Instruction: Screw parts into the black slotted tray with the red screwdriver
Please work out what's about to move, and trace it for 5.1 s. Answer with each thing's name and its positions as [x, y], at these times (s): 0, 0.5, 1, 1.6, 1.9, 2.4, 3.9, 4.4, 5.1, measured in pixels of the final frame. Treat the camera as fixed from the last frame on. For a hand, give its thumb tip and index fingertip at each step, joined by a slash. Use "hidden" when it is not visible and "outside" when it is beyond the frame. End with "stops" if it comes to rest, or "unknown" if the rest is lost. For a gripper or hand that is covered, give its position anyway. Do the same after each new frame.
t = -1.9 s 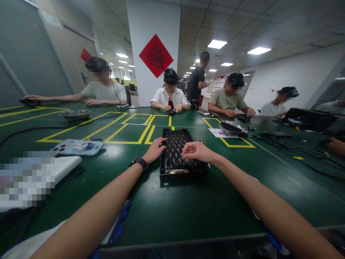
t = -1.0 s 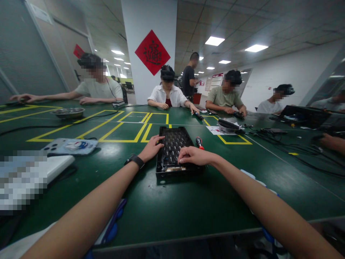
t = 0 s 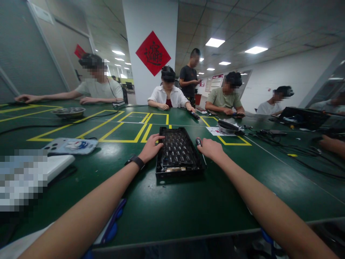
red and black screwdriver: [201, 147] [197, 130] [194, 134] [192, 130] [194, 126] [192, 120] [192, 127] [192, 129] [191, 130]
left hand: [162, 143]/[165, 138] [183, 151]/[181, 151] [185, 157]/[185, 157] [185, 159]/[183, 158] [185, 157]/[184, 155] [185, 155]/[185, 156] [186, 158]/[184, 157] stops
right hand: [197, 146]/[201, 147] [195, 130]/[188, 133] [193, 136]/[185, 133] [192, 136]/[185, 134] [193, 135]/[186, 132] [193, 134]/[186, 131] [191, 137]/[186, 132] stops

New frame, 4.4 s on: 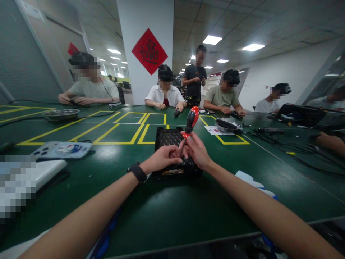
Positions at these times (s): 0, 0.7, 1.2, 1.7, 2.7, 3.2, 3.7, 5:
red and black screwdriver: [188, 131] [187, 131] [187, 130] [187, 130] [185, 132] [188, 132] [189, 132] [196, 128]
left hand: [183, 160]/[182, 157] [182, 161]/[182, 158] [183, 161]/[182, 158] [184, 160]/[182, 157] [183, 161]/[184, 158] [183, 160]/[183, 158] [183, 160]/[182, 157] [176, 158]/[182, 145]
right hand: [189, 137]/[183, 133] [188, 139]/[181, 132] [187, 138]/[181, 134] [188, 138]/[181, 133] [187, 139]/[182, 135] [189, 137]/[182, 134] [190, 137]/[184, 133] [196, 133]/[190, 130]

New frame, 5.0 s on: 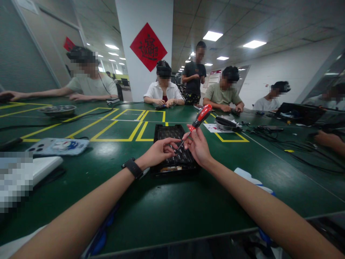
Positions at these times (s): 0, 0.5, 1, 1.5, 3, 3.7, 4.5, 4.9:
red and black screwdriver: [195, 125] [188, 128] [187, 128] [185, 129] [188, 128] [187, 129] [191, 134] [196, 130]
left hand: [175, 156]/[181, 142] [175, 145]/[176, 156] [171, 140]/[175, 159] [173, 141]/[175, 161] [181, 155]/[180, 155] [180, 154]/[180, 156] [169, 148]/[167, 143] [171, 150]/[171, 141]
right hand: [195, 130]/[189, 127] [188, 134]/[182, 132] [188, 136]/[181, 131] [186, 137]/[179, 132] [189, 132]/[181, 130] [188, 133]/[183, 130] [187, 135]/[184, 132] [194, 131]/[191, 131]

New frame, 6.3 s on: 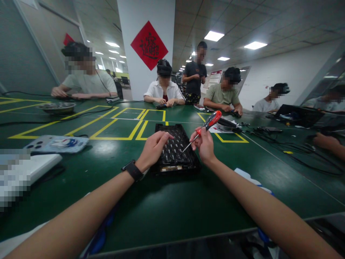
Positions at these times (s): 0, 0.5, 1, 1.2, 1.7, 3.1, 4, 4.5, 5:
red and black screwdriver: [204, 127] [196, 131] [194, 132] [195, 132] [196, 128] [188, 130] stops
left hand: [169, 136]/[174, 140] [178, 145]/[180, 160] [180, 149]/[181, 163] [180, 149]/[180, 164] [189, 160]/[185, 158] [187, 159]/[183, 156] [186, 158]/[184, 158] [186, 159]/[183, 160] [185, 158]/[184, 156]
right hand: [204, 129]/[197, 131] [197, 132]/[191, 135] [195, 132]/[189, 136] [196, 132]/[190, 135] [194, 129]/[189, 130] [189, 135]/[184, 133] [189, 135]/[181, 132] stops

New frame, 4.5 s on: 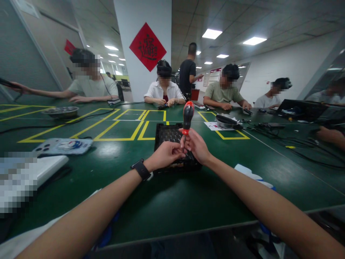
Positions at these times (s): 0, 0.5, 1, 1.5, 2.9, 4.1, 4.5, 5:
red and black screwdriver: [186, 127] [186, 126] [185, 127] [185, 128] [186, 128] [186, 128] [187, 128] [176, 116]
left hand: [186, 156]/[184, 157] [186, 155]/[185, 153] [185, 155]/[184, 153] [186, 155]/[183, 152] [185, 155]/[183, 155] [185, 155]/[184, 155] [187, 154]/[183, 154] [179, 125]/[178, 137]
right hand: [189, 132]/[181, 130] [190, 131]/[180, 128] [189, 131]/[180, 130] [187, 133]/[181, 131] [189, 132]/[180, 130] [190, 132]/[181, 130] [189, 132]/[183, 131] [182, 114]/[175, 121]

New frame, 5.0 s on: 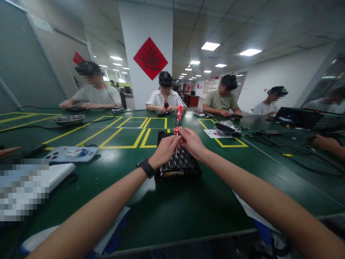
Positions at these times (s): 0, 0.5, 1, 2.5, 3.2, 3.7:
black slotted tray: [176, 153] [175, 152] [244, 149] [255, 159] [256, 159] hidden
red and black screwdriver: [178, 128] [150, 150] stops
left hand: [180, 137]/[179, 147] [152, 152]/[147, 157] stops
right hand: [183, 127]/[177, 132] [190, 147]/[192, 148] [255, 143]/[260, 148] [274, 177]/[265, 170] [274, 173]/[266, 167] unknown

